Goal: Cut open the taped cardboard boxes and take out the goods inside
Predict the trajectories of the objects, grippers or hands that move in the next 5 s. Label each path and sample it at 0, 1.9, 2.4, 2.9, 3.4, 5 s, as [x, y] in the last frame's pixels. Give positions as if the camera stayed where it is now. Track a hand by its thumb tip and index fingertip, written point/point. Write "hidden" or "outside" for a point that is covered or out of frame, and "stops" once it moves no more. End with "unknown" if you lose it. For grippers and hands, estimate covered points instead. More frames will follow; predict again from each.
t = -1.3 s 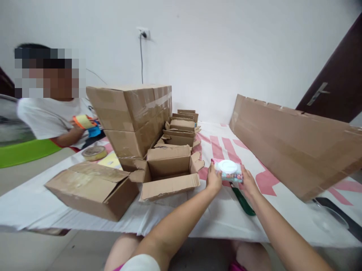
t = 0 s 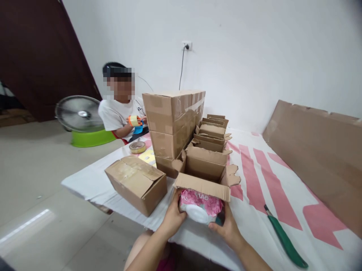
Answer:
small cardboard box with ragged flaps: [205, 173] [205, 173] [205, 173] [205, 173] [205, 173] [208, 150]
pink wet wipes pack: [201, 206] [204, 198] [203, 197] [203, 197] [203, 197] [207, 170]
left hand: [185, 212]/[186, 190] [153, 224]/[157, 226] unknown

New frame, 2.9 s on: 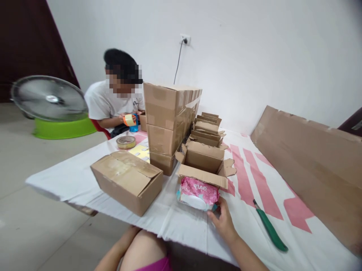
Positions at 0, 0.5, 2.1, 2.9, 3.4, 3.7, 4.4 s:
small cardboard box with ragged flaps: [204, 165] [204, 165] [206, 148] stops
pink wet wipes pack: [199, 194] [198, 194] [203, 168] stops
taped cardboard box with notched flaps: [128, 181] [128, 181] [128, 181] [185, 198] [217, 208] [233, 210] [238, 211]
left hand: [146, 220]/[148, 214] [141, 232]/[139, 235] [205, 173]/[197, 165] unknown
right hand: [209, 211]/[215, 197] [209, 210]/[214, 197] [210, 210]/[213, 197] [208, 215]/[210, 200] [240, 233]/[244, 209] [254, 232]/[257, 217] [278, 215]/[271, 206]

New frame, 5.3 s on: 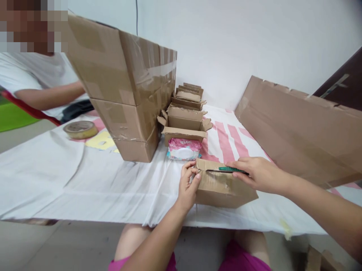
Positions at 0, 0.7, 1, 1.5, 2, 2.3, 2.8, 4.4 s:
taped cardboard box with notched flaps: [224, 185] [225, 185] [225, 186] [225, 185] [226, 186] [227, 185] [227, 189] [220, 177]
green utility knife: [227, 170] [235, 173] [239, 175] [244, 175] [268, 175] [273, 168] hidden [251, 195]
white foil pouch: hidden hidden hidden hidden hidden [225, 179] [225, 179] [276, 165]
left hand: [199, 174]/[200, 176] [200, 174]/[201, 176] [201, 174]/[201, 175] [200, 174]/[201, 175] [200, 173]/[201, 175] [200, 184]/[204, 188] [211, 198]/[205, 170] [200, 191]/[186, 158]
right hand: [234, 173]/[224, 166] [242, 175]/[231, 169] [246, 177]/[235, 171] [251, 176]/[239, 171] [273, 176]/[264, 170] [274, 173]/[268, 166] unknown

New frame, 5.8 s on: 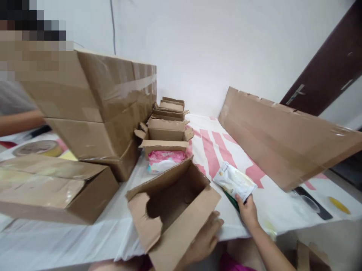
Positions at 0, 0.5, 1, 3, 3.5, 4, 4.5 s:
taped cardboard box with notched flaps: hidden hidden [157, 176] [157, 176] [157, 176] [160, 174] [164, 167]
white foil pouch: [234, 181] [232, 182] [235, 182] [228, 200] [156, 208] [154, 204] [161, 191]
right hand: [237, 195]/[241, 191] [237, 194]/[241, 191] [238, 194]/[242, 191] [234, 205]/[230, 193] [183, 215]/[187, 193] [181, 217]/[182, 196] [182, 216]/[183, 195]

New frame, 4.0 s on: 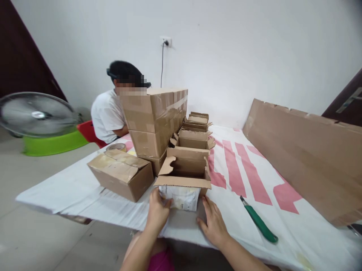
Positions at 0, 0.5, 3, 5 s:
taped cardboard box with notched flaps: [186, 174] [189, 170] [195, 153] [195, 153]
white foil pouch: [180, 198] [186, 189] [192, 166] [192, 166]
cardboard box with glossy tape: [122, 174] [122, 174] [204, 204] [217, 203]
left hand: [169, 198]/[163, 189] [174, 190]/[169, 180] [180, 209]/[174, 194] [141, 166]/[138, 167]

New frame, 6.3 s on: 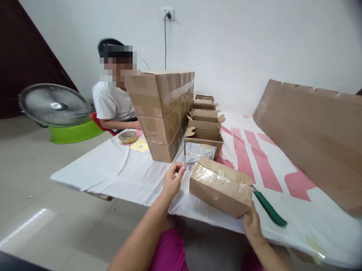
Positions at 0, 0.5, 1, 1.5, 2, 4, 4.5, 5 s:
green utility knife: [269, 208] [269, 208] [269, 208] [268, 193] [267, 179] [253, 180] [260, 187] [259, 202]
left hand: [182, 166]/[181, 169] [191, 163]/[191, 165] [192, 164]/[194, 168] [195, 163]/[194, 167] [195, 165]/[194, 169] [196, 165]/[195, 168] [196, 164]/[195, 167] [192, 175]/[189, 177]
right hand: [245, 207]/[242, 195] [246, 209]/[242, 198] [245, 210]/[241, 202] [253, 198]/[251, 190] [268, 185]/[266, 177] [261, 178]/[250, 175] [260, 189]/[256, 181] [256, 181]/[253, 180]

